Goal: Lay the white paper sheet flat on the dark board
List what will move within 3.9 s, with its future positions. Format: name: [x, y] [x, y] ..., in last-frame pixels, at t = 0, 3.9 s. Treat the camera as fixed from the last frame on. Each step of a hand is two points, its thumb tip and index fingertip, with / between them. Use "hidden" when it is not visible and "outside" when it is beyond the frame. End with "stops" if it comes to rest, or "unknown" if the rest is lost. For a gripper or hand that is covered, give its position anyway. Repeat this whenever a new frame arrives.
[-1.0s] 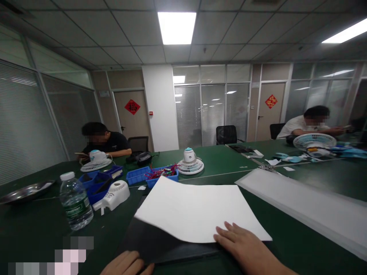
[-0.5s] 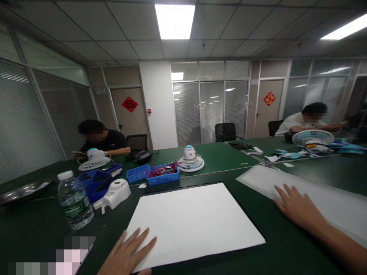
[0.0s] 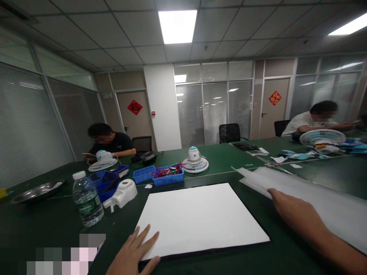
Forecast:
white paper sheet: [315, 200] [199, 219]
left hand: [156, 256]/[159, 233] [147, 268]/[143, 255]

